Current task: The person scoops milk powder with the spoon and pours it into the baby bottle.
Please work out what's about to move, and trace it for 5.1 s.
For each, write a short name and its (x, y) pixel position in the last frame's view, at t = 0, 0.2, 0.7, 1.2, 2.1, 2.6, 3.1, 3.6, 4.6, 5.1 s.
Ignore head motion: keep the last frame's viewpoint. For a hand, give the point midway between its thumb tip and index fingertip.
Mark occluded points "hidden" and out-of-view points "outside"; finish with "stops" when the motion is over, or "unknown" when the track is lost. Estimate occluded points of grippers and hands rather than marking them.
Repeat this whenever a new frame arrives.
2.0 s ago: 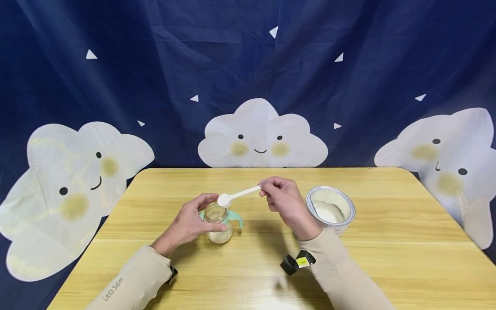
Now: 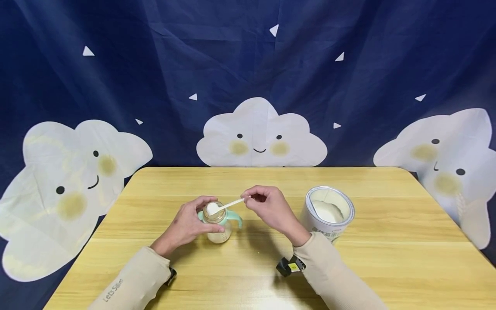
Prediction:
white plastic measuring spoon: (227, 205) (227, 206) (232, 202) (242, 193) (264, 185) (277, 182) (293, 182) (309, 182) (335, 184) (340, 189)
left hand: (220, 215) (220, 215) (220, 215) (225, 207) (240, 201) (248, 200) (258, 199) (269, 200) (295, 204) (307, 208)
right hand: (242, 202) (242, 203) (248, 197) (260, 188) (285, 183) (299, 181) (316, 182) (331, 183) (357, 184) (365, 189)

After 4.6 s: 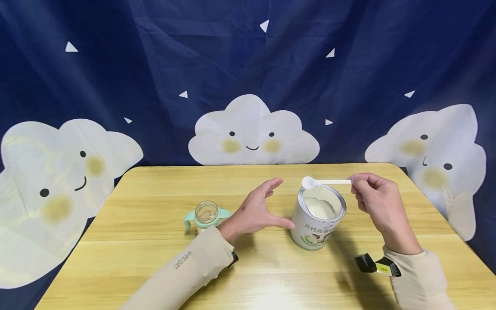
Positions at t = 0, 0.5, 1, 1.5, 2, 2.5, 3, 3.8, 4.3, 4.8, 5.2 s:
white plastic measuring spoon: (327, 182) (332, 186) (328, 194) (325, 199) (325, 199) (318, 201) (322, 205) (333, 195) stops
left hand: (288, 202) (300, 206) (309, 206) (314, 208) (314, 209) (314, 209) (314, 210) (313, 209) (313, 209) (299, 206) (290, 204)
right hand: (349, 181) (356, 186) (351, 189) (343, 191) (335, 191) (319, 196) (330, 196) (352, 188) stops

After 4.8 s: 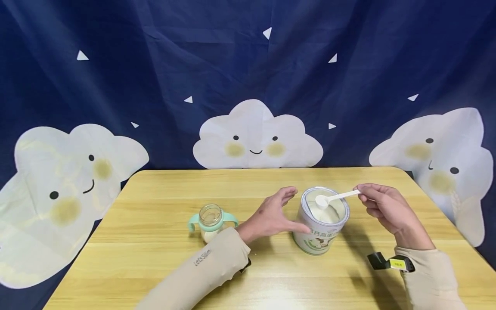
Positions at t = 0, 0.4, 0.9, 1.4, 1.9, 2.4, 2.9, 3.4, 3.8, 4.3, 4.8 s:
white plastic measuring spoon: (338, 196) (337, 195) (335, 193) (330, 191) (323, 190) (318, 189) (310, 187) (298, 185) (289, 182) (276, 182) (259, 185)
left hand: (302, 209) (293, 207) (285, 204) (279, 201) (270, 199) (261, 197) (247, 195) (234, 195) (227, 197) (218, 200) (216, 210)
right hand: (358, 190) (358, 189) (355, 187) (350, 185) (342, 183) (339, 180) (329, 179) (318, 176) (309, 174) (296, 173) (278, 175)

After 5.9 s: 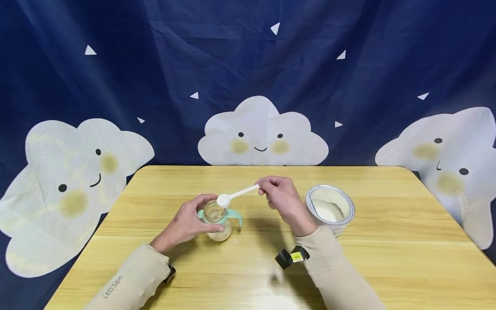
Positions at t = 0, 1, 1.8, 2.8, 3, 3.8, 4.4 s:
white plastic measuring spoon: (238, 194) (228, 205) (231, 203) (231, 202) (232, 201) (241, 195) (255, 191)
right hand: (256, 184) (243, 195) (246, 201) (251, 198) (252, 196) (262, 191) (277, 188)

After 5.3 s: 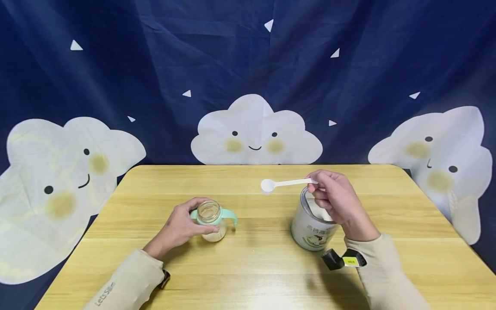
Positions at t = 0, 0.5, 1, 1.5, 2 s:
white plastic measuring spoon: (287, 183) (311, 179) (329, 180) (340, 188) (340, 195)
right hand: (310, 180) (333, 178) (351, 181) (359, 188) (362, 193)

